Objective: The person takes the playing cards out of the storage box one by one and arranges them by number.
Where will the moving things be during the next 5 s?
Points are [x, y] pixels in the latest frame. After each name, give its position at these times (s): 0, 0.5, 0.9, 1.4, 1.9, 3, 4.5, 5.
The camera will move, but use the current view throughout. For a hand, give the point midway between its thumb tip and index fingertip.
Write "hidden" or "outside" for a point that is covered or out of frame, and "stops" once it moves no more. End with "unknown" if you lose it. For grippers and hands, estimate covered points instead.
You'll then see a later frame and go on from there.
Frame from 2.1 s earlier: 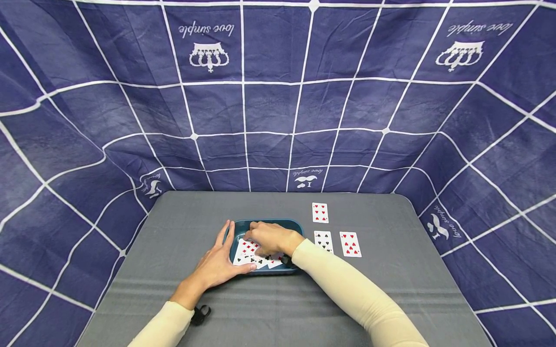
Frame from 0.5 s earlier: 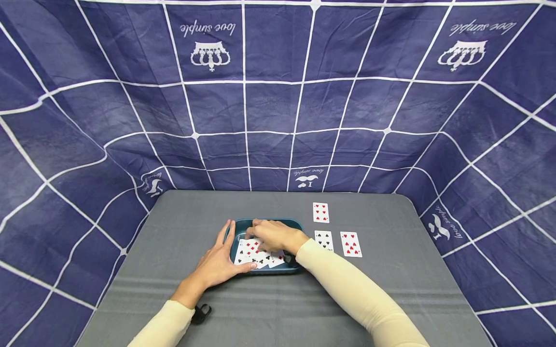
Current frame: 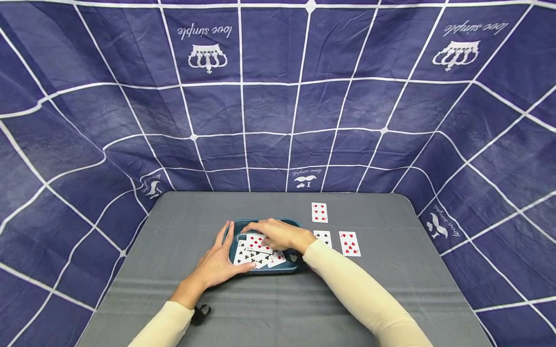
nine of diamonds playing card: [259, 243] [263, 236] [269, 230] [279, 225] [289, 222] [313, 226] [330, 254] [329, 268]
right hand: [247, 240] [254, 236] [260, 234] [269, 230] [279, 225] [304, 228] [319, 260] [321, 278]

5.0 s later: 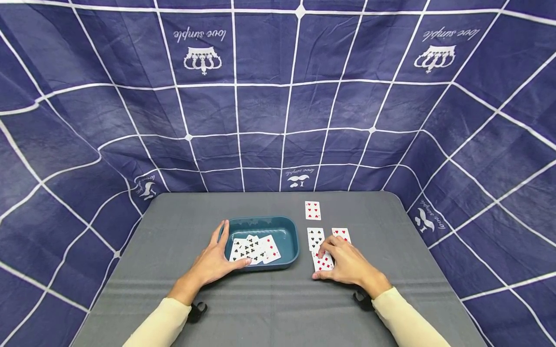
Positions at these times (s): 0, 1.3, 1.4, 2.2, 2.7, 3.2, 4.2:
nine of diamonds playing card: [322, 261] [323, 274] [323, 274] [324, 279] stops
right hand: [315, 272] [318, 283] [318, 284] [312, 269] [287, 249] [257, 240] [241, 259]

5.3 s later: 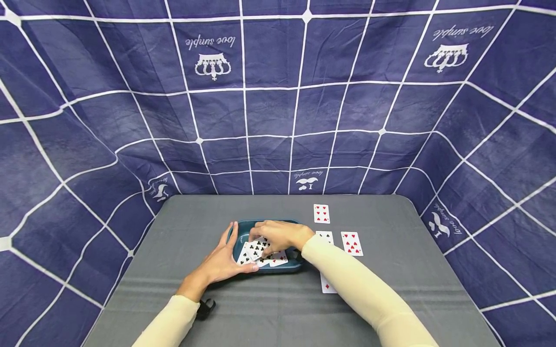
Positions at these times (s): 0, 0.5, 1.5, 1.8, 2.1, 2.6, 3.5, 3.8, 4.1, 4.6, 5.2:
nine of clubs playing card: [260, 250] [262, 245] [275, 238] [283, 236] [293, 237] [310, 242] [341, 257] [350, 261] [359, 270] [361, 275] [362, 278]
right hand: [251, 254] [247, 247] [269, 243] [275, 241] [286, 241] [302, 246] [333, 259] [342, 265] [350, 274] [352, 279] [352, 283]

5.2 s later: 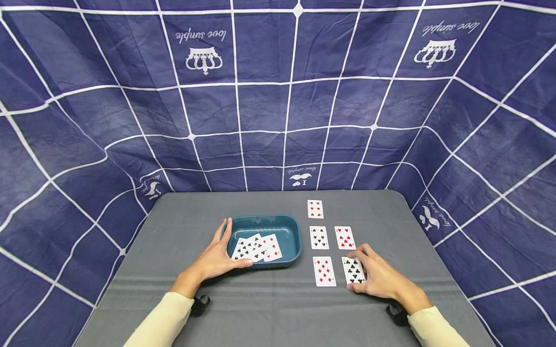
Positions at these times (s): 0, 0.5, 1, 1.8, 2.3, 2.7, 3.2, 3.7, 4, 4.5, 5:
nine of spades playing card: [243, 249] [243, 249] [243, 249] [243, 249] [243, 249] [243, 249] [243, 252] [244, 251] [244, 251] [245, 246] [251, 236]
right hand: [345, 276] [345, 276] [342, 268] [309, 240] [266, 236] [245, 245] [237, 257] [239, 259] [240, 259] [241, 252] [244, 241]

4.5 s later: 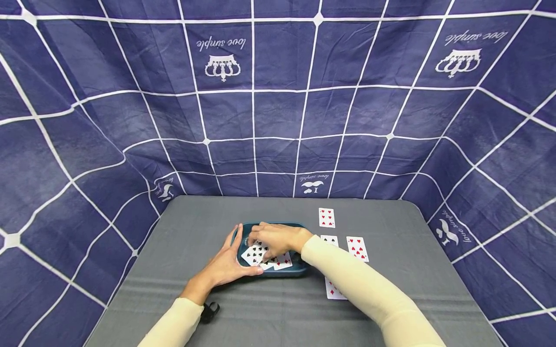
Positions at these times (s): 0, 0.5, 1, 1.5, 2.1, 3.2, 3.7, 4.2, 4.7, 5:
nine of spades playing card: [255, 253] [262, 242] [270, 231] [287, 224] [316, 218] [358, 234] [379, 257] [396, 280] [396, 283] [398, 285]
right hand: [252, 258] [255, 247] [257, 237] [276, 228] [310, 222] [351, 237] [370, 260] [385, 286] [387, 290] [388, 291]

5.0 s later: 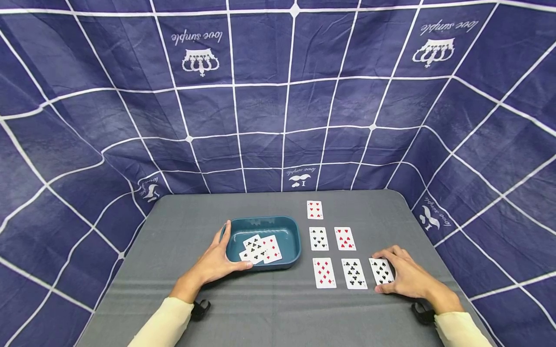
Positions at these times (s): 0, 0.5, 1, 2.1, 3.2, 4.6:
right hand: [373, 279] [373, 280] [363, 264] [284, 238] [247, 257] [248, 247]

